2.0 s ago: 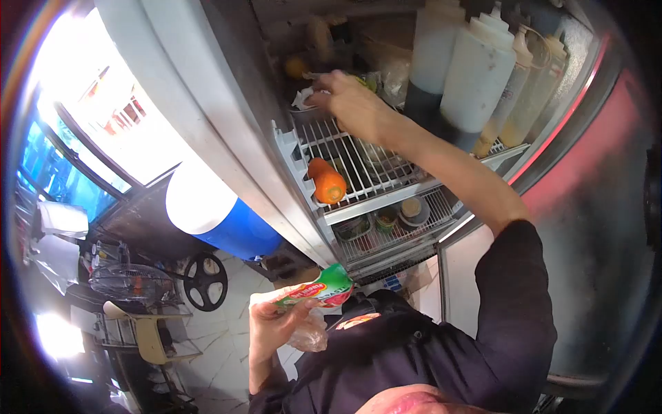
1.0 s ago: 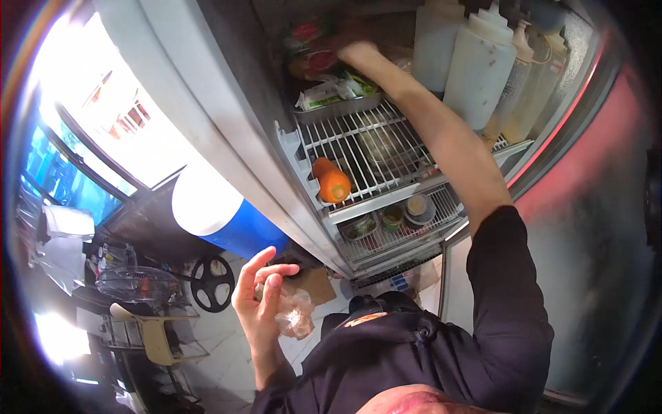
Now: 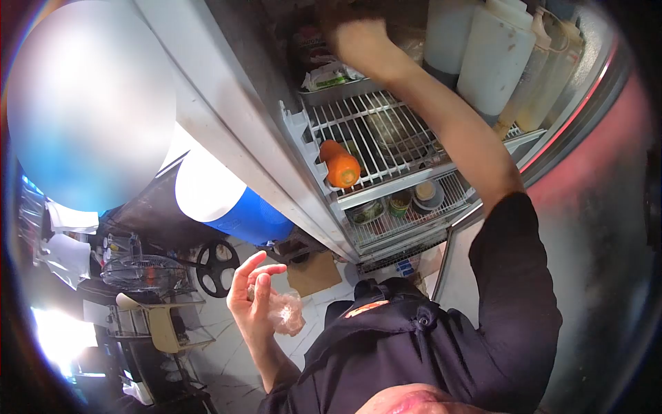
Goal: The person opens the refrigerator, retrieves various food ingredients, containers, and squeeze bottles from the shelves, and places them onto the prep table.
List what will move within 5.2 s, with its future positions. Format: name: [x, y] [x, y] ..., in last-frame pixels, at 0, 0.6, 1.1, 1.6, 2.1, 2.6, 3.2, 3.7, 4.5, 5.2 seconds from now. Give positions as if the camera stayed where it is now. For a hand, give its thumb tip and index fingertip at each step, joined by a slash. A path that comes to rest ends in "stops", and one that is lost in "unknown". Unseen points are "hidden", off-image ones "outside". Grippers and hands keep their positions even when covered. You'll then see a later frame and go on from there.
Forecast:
carrot: [339, 165] [354, 132] [344, 162] [364, 113] [314, 24] [300, 61] [302, 68] stops
small clear plastic bag of food: [284, 313] [297, 310] [297, 310] [297, 309] [299, 307] [283, 309] [286, 283] [284, 284] [287, 285] [296, 280]
left hand: [266, 271]/[261, 254] [282, 267]/[279, 250] [282, 266]/[281, 250] [282, 266]/[282, 250] [281, 264]/[281, 250] [251, 268]/[258, 253] [262, 280]/[262, 241] [259, 266]/[255, 256] [268, 263]/[269, 257] [283, 257]/[281, 251]
right hand: [324, 47]/[327, 30] [371, 112]/[360, 114] [343, 178]/[345, 143] [391, 96]/[364, 101] [312, 32]/[318, 27] [297, 65]/[294, 60] [327, 288]/[309, 268] [391, 145]/[389, 129] [382, 67]/[384, 65] [460, 113]/[516, 89]

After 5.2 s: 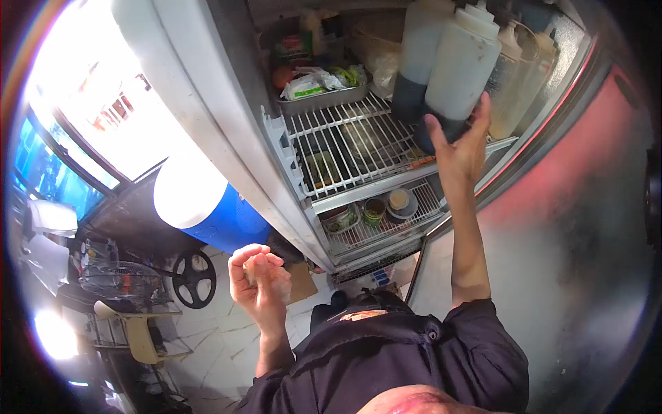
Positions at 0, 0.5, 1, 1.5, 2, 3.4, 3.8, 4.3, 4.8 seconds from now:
small clear plastic bag of food: [272, 279] [281, 284] [274, 292] [296, 286] hidden hidden hidden hidden hidden
large dark-sauce squeeze bottle with two label strips: [458, 79] [348, 74] [291, 16] stops
large dark-sauce squeeze bottle with one label: [420, 62] [420, 62] [423, 57] [344, 65] stops
squeeze bottle with blue logo and tan sauce: [504, 75] [504, 75] [504, 75] [504, 75] [472, 86] [352, 96] [351, 100] [351, 100] [342, 99]
slim squeeze bottle of black sauce: hidden hidden hidden hidden [509, 75] [509, 75] [494, 70] [438, 72] [394, 70]
left hand: [260, 257]/[258, 251] [267, 262]/[266, 255] [262, 271]/[261, 265] [286, 262]/[284, 257] [339, 251]/[343, 223] [345, 173]/[351, 116] [357, 188]/[370, 139] [367, 183]/[383, 136] [361, 197]/[373, 151]
right hand: [431, 120]/[485, 97] [335, 152]/[380, 96] [404, 94]/[445, 67] [359, 132]/[389, 85] [449, 117]/[484, 91] [404, 108]/[417, 77] [471, 85]/[511, 72] [421, 108]/[457, 74] [476, 103]/[517, 89]

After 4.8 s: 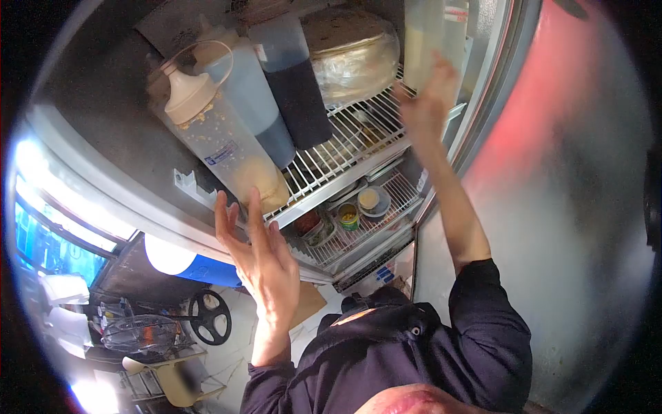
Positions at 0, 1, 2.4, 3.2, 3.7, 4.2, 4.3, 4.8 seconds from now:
squeeze bottle with blue logo and tan sauce: [223, 147] [221, 154] [221, 154] [223, 152] [278, 106] [309, 92] [312, 90] [392, 48]
nearly empty clear squeeze bottle: [445, 47] [314, 127] [389, 247] [304, 273] [301, 272] [302, 268] stops
squeeze bottle of pale yellow sauce: [416, 43] [416, 43] [409, 55] [431, 38] stops
left hand: [267, 228]/[255, 188] [356, 252]/[322, 207] [374, 319]/[369, 264] [338, 327]/[320, 285] [345, 324]/[334, 292] [346, 319]/[332, 285] stops
right hand: [390, 86]/[430, 54] [330, 218]/[333, 150] [397, 77]/[438, 52] [237, 202]/[259, 140] [289, 173]/[321, 114] [309, 145]/[345, 93] [314, 143]/[350, 93] [383, 92]/[414, 66]

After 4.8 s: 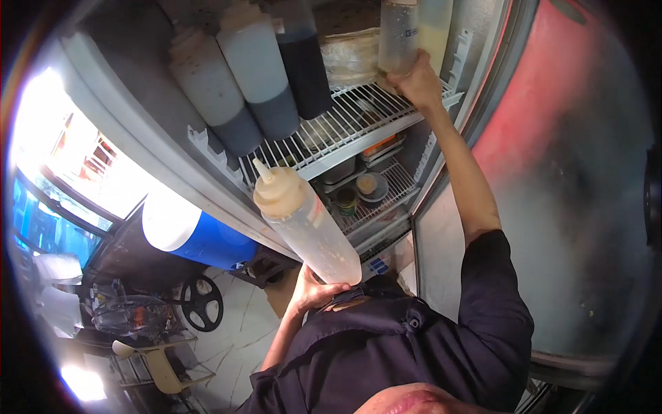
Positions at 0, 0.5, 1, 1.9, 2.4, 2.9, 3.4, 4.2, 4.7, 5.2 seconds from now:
large dark-sauce squeeze bottle with one label: [260, 72] [260, 72] [260, 72] [260, 72] [260, 72] [260, 72] [255, 72] [294, 74] [307, 68] [308, 69]
slim squeeze bottle of black sauce: [304, 57] [304, 57] [304, 57] [310, 60] [317, 62] [315, 60] [306, 45] stops
left hand: [349, 287]/[336, 256] [349, 289]/[333, 254] [344, 288]/[323, 249] [336, 293]/[316, 249] [336, 289]/[317, 247] [337, 288]/[318, 246] [337, 288]/[316, 246] [333, 285]/[319, 248] stops
right hand: [389, 74]/[418, 54] [394, 71]/[426, 49] [310, 99]/[326, 66] [318, 93]/[323, 57] [333, 101]/[327, 69] [331, 99]/[326, 68] [261, 118]/[290, 64] [304, 121]/[328, 63] [317, 105]/[333, 68] [320, 105]/[334, 66]

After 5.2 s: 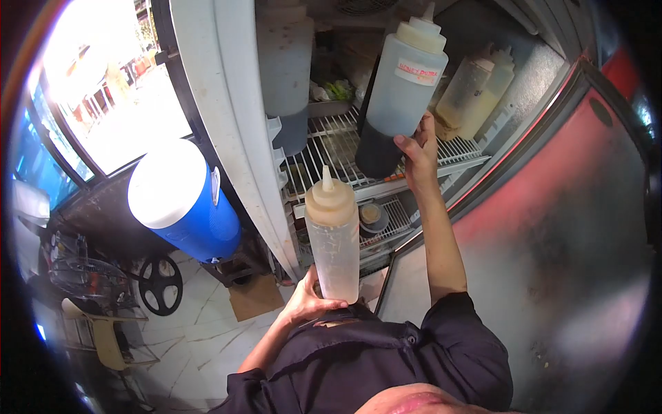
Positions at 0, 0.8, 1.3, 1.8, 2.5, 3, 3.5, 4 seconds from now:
large dark-sauce squeeze bottle with two label strips: [284, 79] [285, 75] [398, 109] [380, 111] [324, 99] [336, 97] [333, 98] [325, 94]
large dark-sauce squeeze bottle with one label: [400, 99] [339, 98] stops
right hand: [396, 137]/[411, 103] [278, 121]/[315, 75] [360, 155]/[384, 114] [354, 166]/[370, 115] [315, 153]/[368, 91] [321, 163]/[357, 106] [318, 158]/[354, 110] [313, 151]/[344, 108]

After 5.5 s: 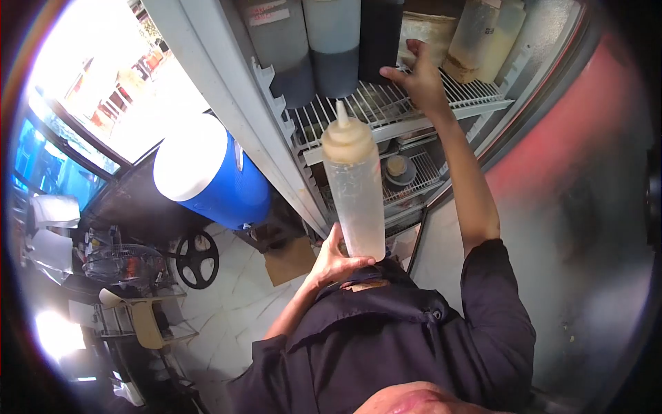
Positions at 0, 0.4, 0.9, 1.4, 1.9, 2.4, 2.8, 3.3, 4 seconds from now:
nearly empty clear squeeze bottle: [356, 190] [415, 187] [494, 213] [454, 363] outside outside stops
left hand: [373, 262]/[356, 224] [387, 257]/[369, 203] [379, 235]/[380, 241] [421, 300]/[421, 298] [450, 381]/[468, 371] outside outside [446, 403]/[475, 388] [439, 403]/[456, 399]
right hand: [384, 68]/[410, 42] [394, 225]/[412, 163] [469, 228]/[499, 209] [431, 366]/[466, 367] outside outside outside outside outside

